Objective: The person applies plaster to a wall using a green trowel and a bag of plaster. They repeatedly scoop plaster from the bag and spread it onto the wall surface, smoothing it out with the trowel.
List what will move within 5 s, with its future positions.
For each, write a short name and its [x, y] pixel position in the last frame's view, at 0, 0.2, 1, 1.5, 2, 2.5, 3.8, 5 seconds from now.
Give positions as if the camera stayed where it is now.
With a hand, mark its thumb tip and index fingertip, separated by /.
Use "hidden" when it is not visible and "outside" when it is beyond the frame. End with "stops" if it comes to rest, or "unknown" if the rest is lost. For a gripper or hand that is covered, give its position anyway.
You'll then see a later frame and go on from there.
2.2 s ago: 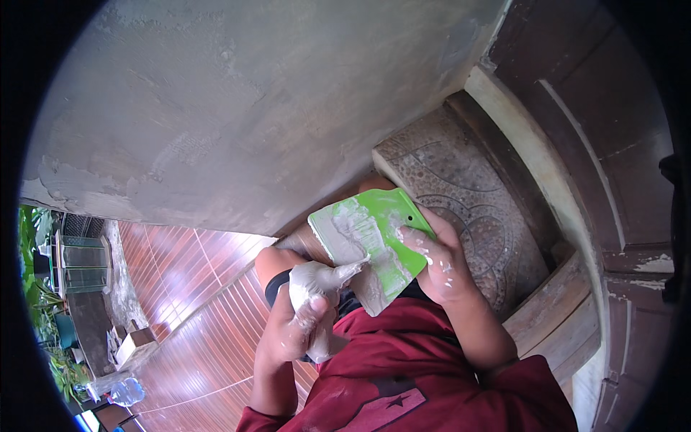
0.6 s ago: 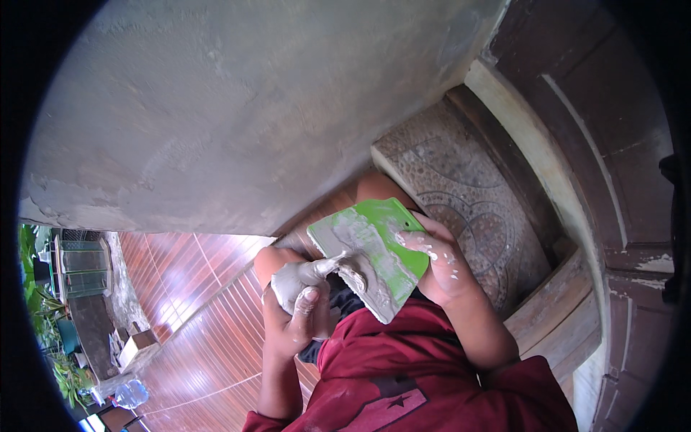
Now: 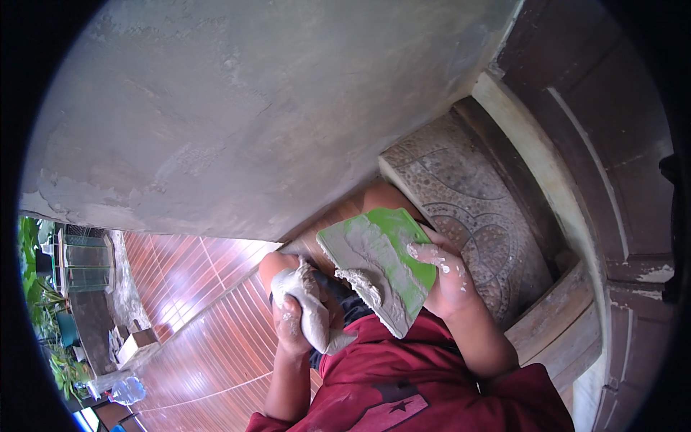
plastic bag of plaster: [306, 301] [315, 303] [331, 303] [308, 292] [308, 291] [327, 249] hidden hidden
left hand: [275, 298]/[312, 287] [282, 290]/[329, 290] [301, 293]/[336, 264] [319, 298]/[323, 273] [294, 289]/[311, 274] [323, 251]/[333, 256] [319, 249]/[334, 252] [319, 248]/[326, 260]

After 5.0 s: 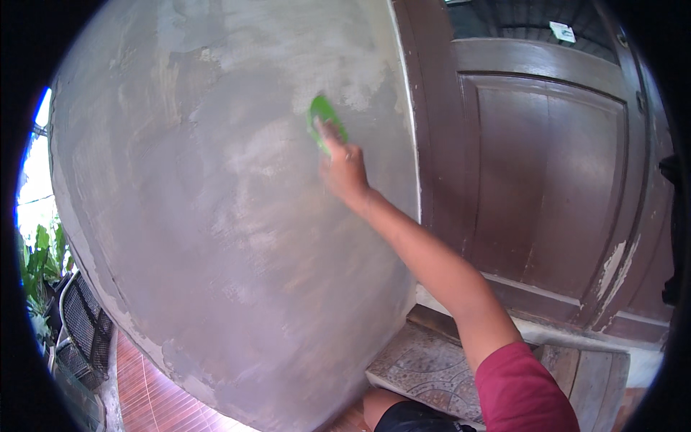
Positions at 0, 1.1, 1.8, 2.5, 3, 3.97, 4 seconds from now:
green plastic trowel: [325, 123] [384, 220] [425, 350] [437, 387] [428, 387] [414, 392] [413, 392]
left hand: outside outside outside/[357, 427] outside/[362, 417] outside/[339, 421] outside/[354, 425] outside/[354, 426]
right hand: [326, 149]/[322, 119] [406, 236]/[401, 216] [444, 345]/[433, 338] [450, 384]/[445, 382] [438, 383]/[433, 381] [424, 389]/[417, 386] [423, 389]/[417, 386]

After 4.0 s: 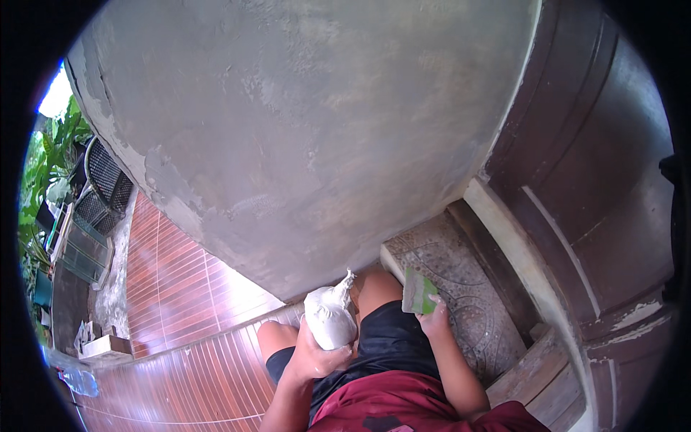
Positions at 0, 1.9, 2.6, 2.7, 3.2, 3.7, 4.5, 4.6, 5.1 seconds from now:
green plastic trowel: [419, 293] [374, 276] [386, 256] [386, 254] [399, 263] [434, 224] [497, 140] [514, 100] hidden
plastic bag of plaster: [330, 316] [335, 323] [352, 294] [352, 293] [364, 297] [405, 245] [459, 137] [478, 88] hidden
left hand: [349, 348]/[346, 312] [363, 342]/[347, 303] [373, 308]/[362, 277] [374, 306]/[361, 277] [384, 303]/[374, 282] [426, 250]/[419, 242] [492, 148]/[481, 175] [522, 101]/[504, 125] unknown

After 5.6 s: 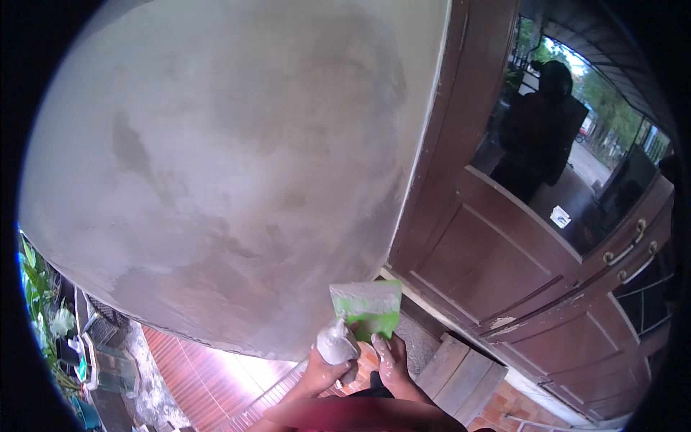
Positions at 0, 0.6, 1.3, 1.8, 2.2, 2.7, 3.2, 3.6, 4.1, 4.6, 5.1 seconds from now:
green plastic trowel: [367, 309] [348, 359] [368, 321] [386, 237] [351, 229] [358, 262] [336, 281] [339, 236] [297, 272] [377, 287] [400, 217]
plastic bag of plaster: [337, 346] [281, 388] [291, 369] [325, 311] [325, 316] [303, 339] [271, 364] [256, 377] [254, 368] [280, 352] [341, 315]
left hand: [353, 363]/[348, 331] [284, 402]/[294, 385] [303, 380]/[302, 372] [340, 319]/[334, 315] [338, 324]/[332, 323] [313, 350]/[311, 346] [278, 386]/[281, 370] [265, 395]/[268, 377] [262, 383]/[264, 376] [293, 374]/[287, 359] [358, 329]/[347, 322]
right hand: [377, 337]/[371, 330] [354, 377]/[358, 369] [371, 335]/[373, 331] [387, 246]/[388, 242] [338, 254]/[352, 230] [364, 279]/[367, 269] [357, 298]/[357, 280] [337, 258]/[341, 249] [295, 302]/[302, 283] [384, 296]/[387, 286] [404, 227]/[407, 219]

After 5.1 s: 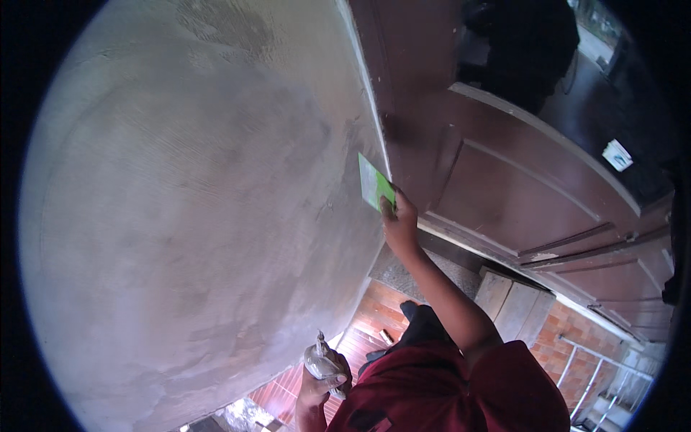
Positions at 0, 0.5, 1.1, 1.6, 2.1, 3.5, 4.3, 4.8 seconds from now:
green plastic trowel: [376, 185] [337, 198] [324, 290] [376, 285] [372, 282] [369, 335] [354, 340] [359, 316]
plastic bag of plaster: [323, 364] [328, 357] [343, 361] [320, 361] [310, 366] [281, 393] [306, 379] [324, 373]
left hand: [345, 378]/[333, 367] [352, 370]/[338, 357] [361, 388]/[350, 366] [349, 372]/[325, 342] [339, 375]/[313, 346] [309, 413]/[296, 383] [316, 397]/[318, 365] [339, 382]/[341, 367]
right hand: [385, 198]/[386, 184] [342, 235]/[341, 204] [340, 304]/[335, 286] [406, 272]/[380, 249] [403, 269]/[381, 251] [402, 351]/[396, 301] [385, 338]/[365, 297] [389, 312]/[365, 278]

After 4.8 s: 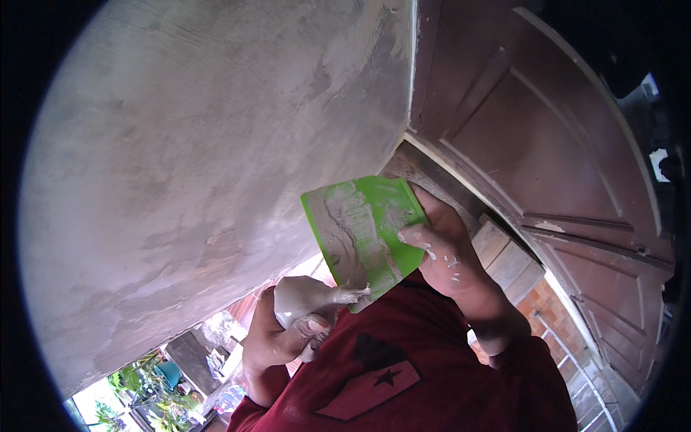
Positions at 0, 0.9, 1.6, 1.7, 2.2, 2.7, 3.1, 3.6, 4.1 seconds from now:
green plastic trowel: [363, 235] [371, 238] [367, 265] [367, 269] [366, 263] [393, 150] [368, 66] [268, 95] [199, 182]
plastic bag of plaster: [307, 305] [301, 289] [288, 295] [285, 298] [264, 304] [283, 303] [273, 339] [233, 368] [219, 373]
left hand: [324, 321]/[329, 299] [323, 295]/[325, 283] [313, 299]/[303, 275] [313, 304]/[298, 276] [226, 307]/[268, 293] [244, 277]/[282, 299] [228, 320]/[274, 335] [207, 351]/[242, 363] [199, 358]/[223, 368]
right hand: [402, 237]/[377, 189] [415, 232]/[383, 187] [415, 252]/[370, 210] [414, 251]/[369, 210] [418, 243]/[366, 206] [415, 157]/[407, 146] [377, 79]/[376, 66] [262, 127]/[260, 94] [206, 214]/[195, 182]

